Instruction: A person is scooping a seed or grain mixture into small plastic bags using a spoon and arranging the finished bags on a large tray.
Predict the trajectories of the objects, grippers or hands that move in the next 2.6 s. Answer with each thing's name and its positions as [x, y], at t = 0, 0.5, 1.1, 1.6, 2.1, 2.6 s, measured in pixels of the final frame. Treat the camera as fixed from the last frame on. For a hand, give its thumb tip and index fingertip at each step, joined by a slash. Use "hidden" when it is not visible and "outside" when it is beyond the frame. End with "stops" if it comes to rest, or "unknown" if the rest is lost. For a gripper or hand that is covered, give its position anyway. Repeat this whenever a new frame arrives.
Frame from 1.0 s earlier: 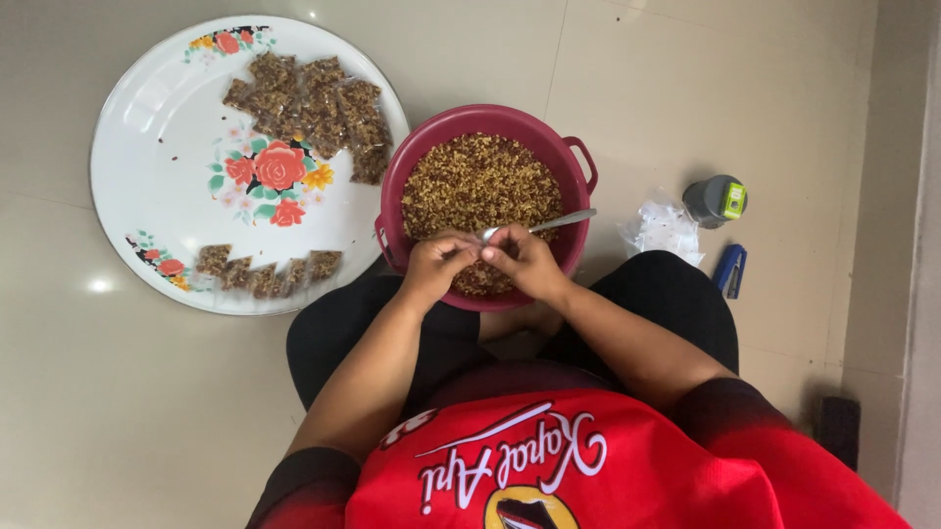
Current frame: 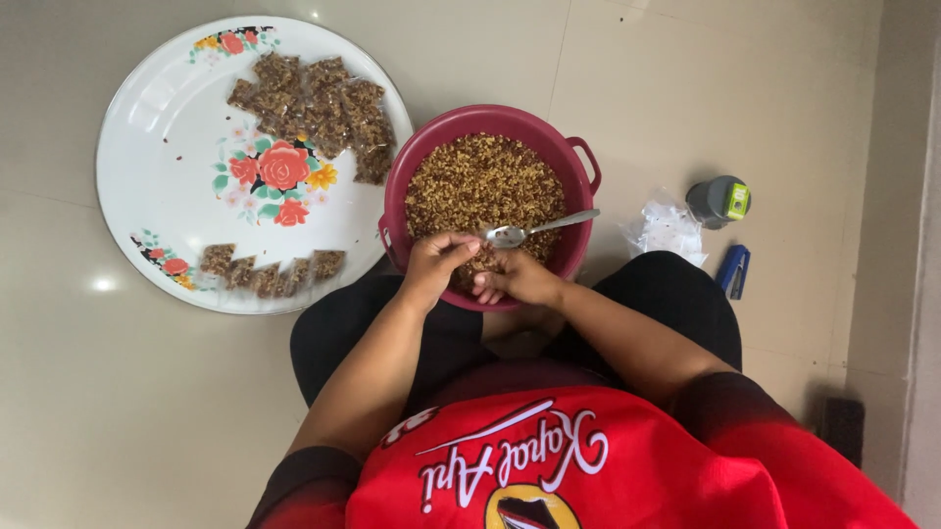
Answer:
small clear plastic bag of seed mixture: [475, 266] [492, 270] [497, 262] [492, 269] [488, 274] [481, 270]
left hand: [481, 246]/[479, 240] [494, 257]/[491, 247] [500, 266]/[496, 248] [489, 250]/[484, 238] [488, 250]/[487, 245] [483, 245]/[486, 241]
right hand: [476, 276]/[476, 280] [486, 237]/[474, 237] [498, 228]/[482, 227] [495, 236]/[489, 241] [482, 263]/[485, 260] [477, 283]/[471, 267]

